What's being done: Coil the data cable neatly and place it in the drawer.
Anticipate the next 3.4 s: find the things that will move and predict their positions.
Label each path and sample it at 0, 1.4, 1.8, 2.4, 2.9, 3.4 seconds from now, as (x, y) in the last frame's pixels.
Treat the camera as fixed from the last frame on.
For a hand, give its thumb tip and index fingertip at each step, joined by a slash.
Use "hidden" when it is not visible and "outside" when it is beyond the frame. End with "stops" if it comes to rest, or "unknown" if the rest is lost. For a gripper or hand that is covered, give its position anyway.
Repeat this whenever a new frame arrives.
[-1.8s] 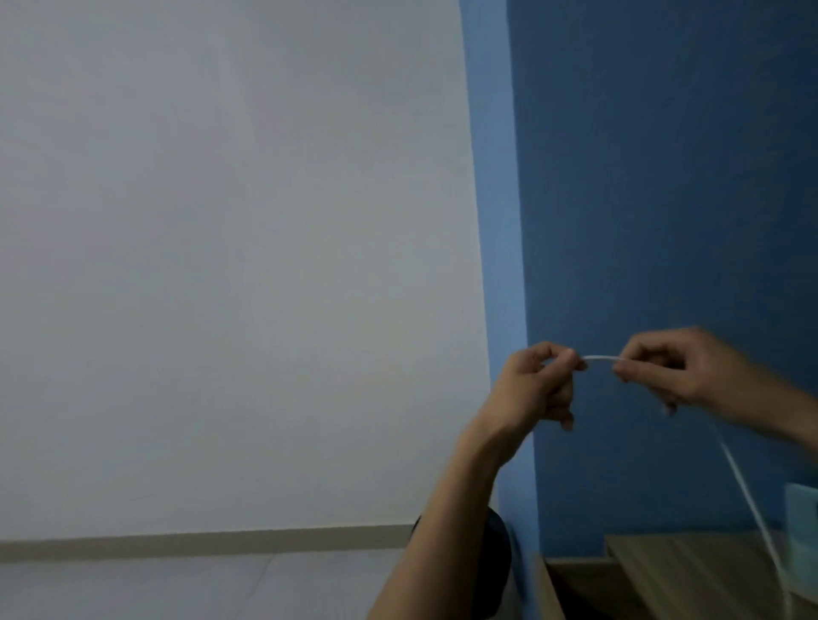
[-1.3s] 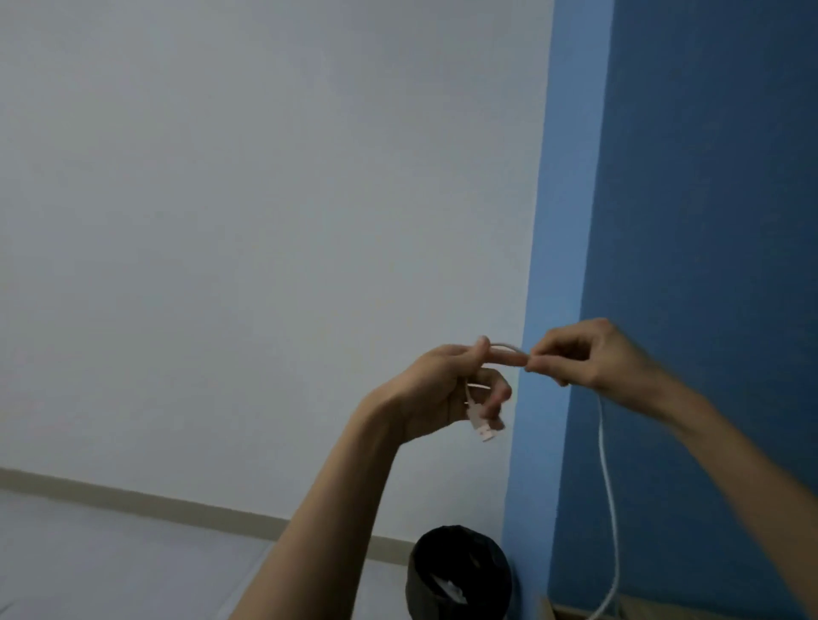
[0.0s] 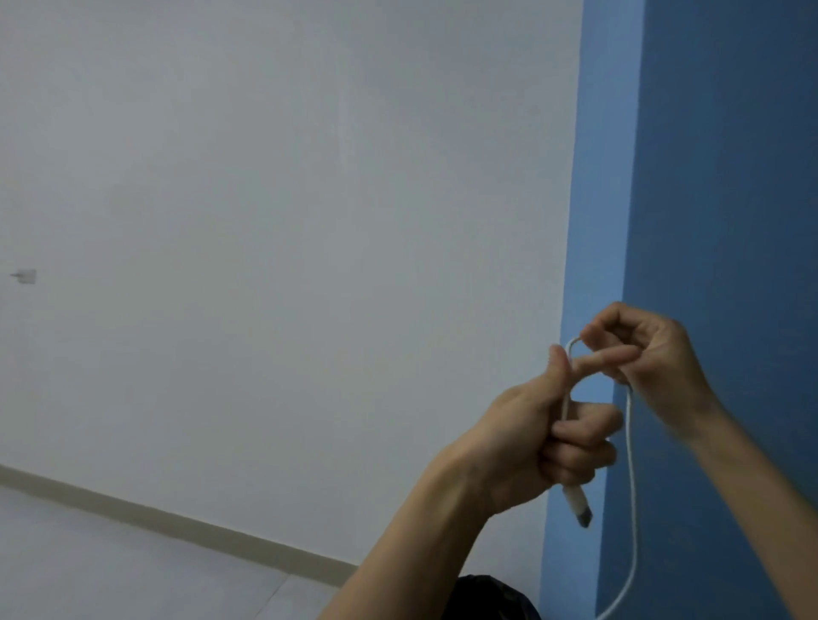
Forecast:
white USB data cable: (594, 371) (569, 426) (618, 410) (576, 403) (521, 406) (590, 422)
left hand: (580, 349)/(657, 367) (592, 378)/(613, 365) (624, 410)/(665, 446) (594, 392)/(635, 356) (537, 396)/(567, 359) (597, 413)/(650, 441)
right hand: (583, 329)/(590, 353) (571, 462)/(615, 514) (621, 382)/(627, 389) (592, 393)/(597, 420) (559, 470)/(551, 500) (601, 373)/(616, 378)

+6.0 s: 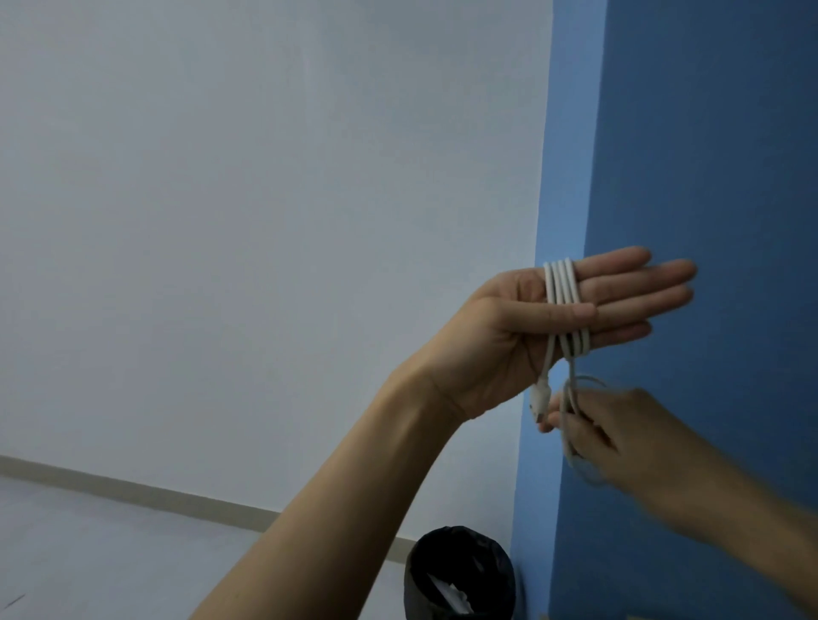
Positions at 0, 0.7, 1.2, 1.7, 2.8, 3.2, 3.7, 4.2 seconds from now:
white USB data cable: (566, 320) (524, 313) (647, 378) (642, 373) (625, 411) (613, 385) (547, 359) (561, 390)
left hand: (582, 316)/(634, 268) (543, 313)/(574, 275) (664, 406)/(710, 417) (668, 381)/(701, 414) (643, 409)/(702, 436) (646, 414)/(702, 385) (571, 366)/(597, 318) (592, 407)/(623, 414)

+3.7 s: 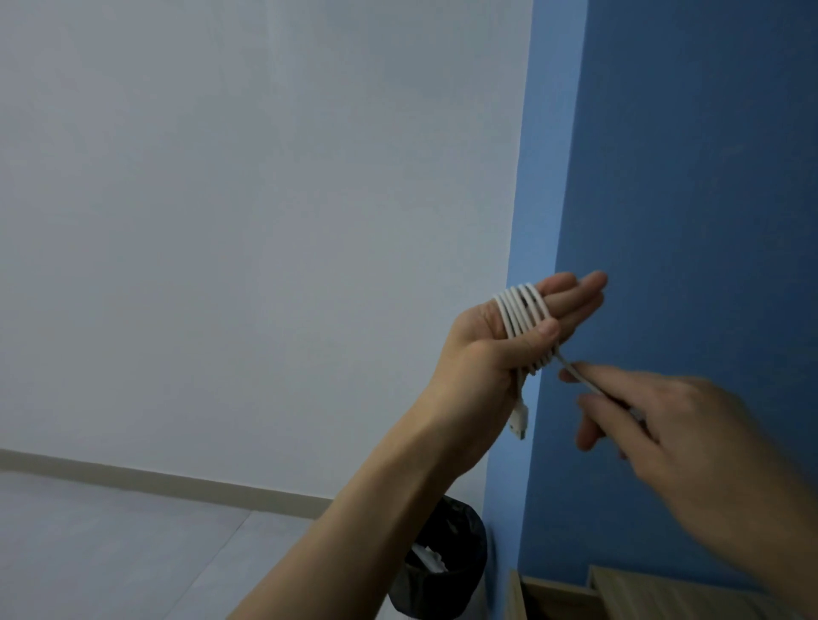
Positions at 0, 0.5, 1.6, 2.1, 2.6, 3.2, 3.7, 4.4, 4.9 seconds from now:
white USB data cable: (527, 322) (542, 350) (484, 335) (538, 381) (527, 386) (569, 360) (572, 349) (594, 335) (569, 350)
left hand: (550, 329)/(578, 279) (572, 369)/(602, 374) (516, 348)/(522, 342) (565, 369)/(577, 408) (490, 295)/(523, 371) (533, 306)/(559, 347) (560, 318)/(559, 356) (533, 344)/(569, 343) (555, 354)/(561, 332)
right hand: (571, 390)/(543, 394) (594, 352)/(598, 361) (615, 287)/(593, 320) (580, 347)/(539, 385) (560, 361)/(552, 393) (592, 320)/(595, 378) (591, 324)/(598, 378) (615, 297)/(615, 367) (609, 315)/(585, 388)

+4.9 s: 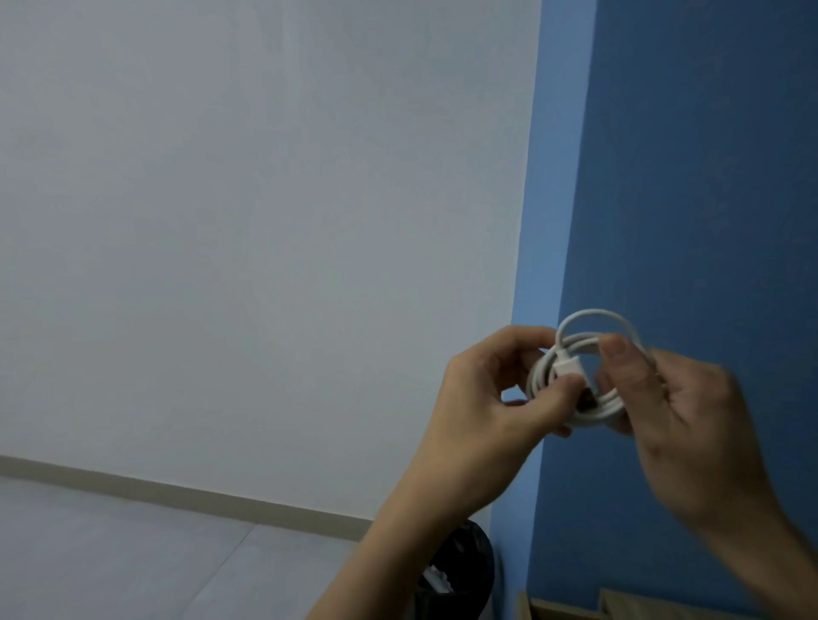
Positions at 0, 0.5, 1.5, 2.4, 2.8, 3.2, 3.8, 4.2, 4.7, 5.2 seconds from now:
white USB data cable: (582, 368) (580, 370) (568, 378) (518, 416) (522, 380) (555, 392) (574, 393) (582, 401) (532, 377) (560, 390)
left hand: (567, 371)/(573, 350) (570, 371)/(565, 359) (549, 368)/(541, 365) (500, 366)/(530, 382) (502, 332)/(537, 343) (534, 351)/(564, 365) (545, 356)/(575, 369) (556, 355)/(579, 373) (514, 346)/(549, 347) (530, 355)/(549, 371)
right hand: (621, 335)/(597, 406) (586, 351)/(565, 372) (571, 343)/(576, 403) (687, 283)/(614, 333) (611, 474)/(580, 458) (590, 377)/(593, 374) (525, 402)/(546, 390) (604, 451)/(546, 421) (681, 321)/(669, 334) (573, 394)/(581, 396)

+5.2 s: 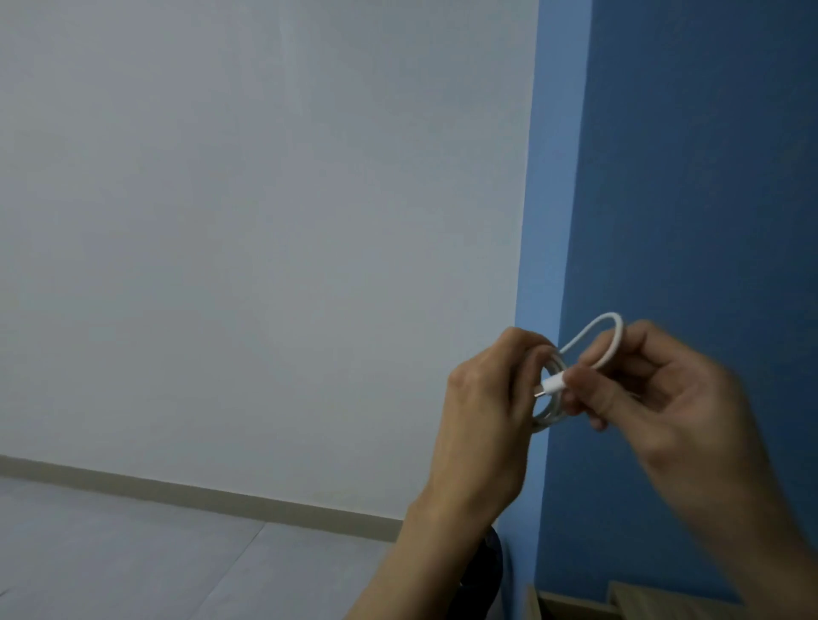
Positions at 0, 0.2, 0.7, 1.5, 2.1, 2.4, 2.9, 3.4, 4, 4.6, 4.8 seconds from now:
white USB data cable: (557, 381) (546, 371) (538, 381) (538, 384) (563, 388) (545, 393) (566, 401) (554, 397) (543, 393) (518, 404) (541, 405)
left hand: (529, 348)/(547, 363) (523, 340)/(544, 357) (512, 344)/(539, 350) (499, 350)/(524, 347) (557, 354)/(571, 360) (514, 348)/(541, 361) (553, 348)/(570, 361) (492, 408)/(504, 409) (548, 423)/(540, 397) (517, 399)/(520, 383) (529, 420)/(551, 421)
right hand: (568, 384)/(578, 386) (526, 381)/(557, 388) (583, 408)/(532, 392) (581, 403)/(549, 391) (520, 402)/(532, 419) (574, 442)/(542, 421) (594, 380)/(536, 392) (593, 384)/(568, 417) (565, 377)/(570, 428) (559, 382)/(534, 426) (583, 386)/(554, 416)

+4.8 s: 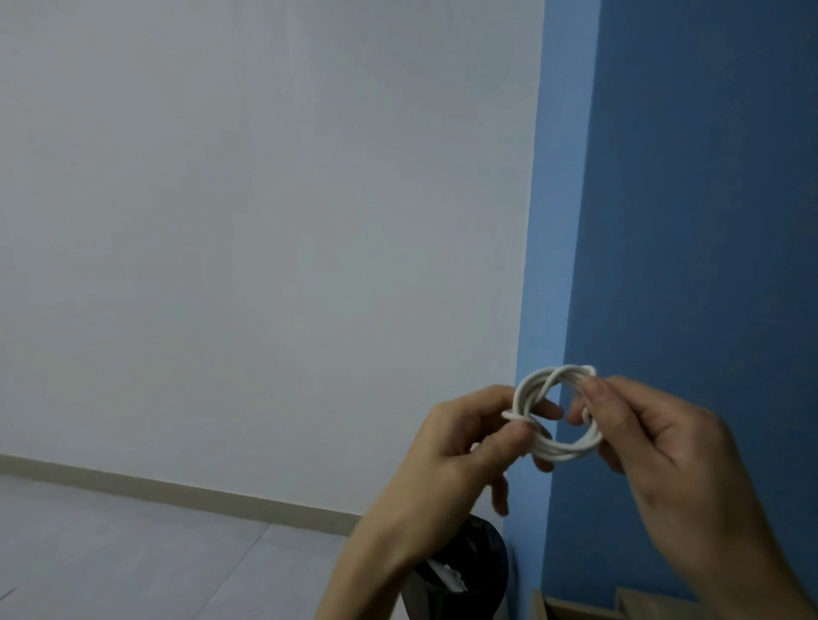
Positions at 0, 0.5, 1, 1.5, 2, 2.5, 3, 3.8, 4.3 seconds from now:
white USB data cable: (555, 412) (542, 418) (557, 425) (559, 424) (563, 423) (562, 435) (561, 439) (566, 453) (589, 508)
left hand: (542, 426)/(564, 428) (511, 427)/(517, 437) (545, 430)/(543, 441) (544, 421)/(565, 451) (557, 425)/(594, 454) (560, 442)/(584, 441) (558, 441)/(581, 425) (551, 437)/(589, 431) (558, 477)/(591, 473)
right hand: (599, 393)/(568, 423) (568, 415)/(571, 451) (561, 410)/(553, 427) (604, 434)/(568, 399) (579, 430)/(557, 404) (580, 442)/(542, 418) (565, 437)/(552, 432) (577, 428)/(554, 425) (592, 477)/(590, 478)

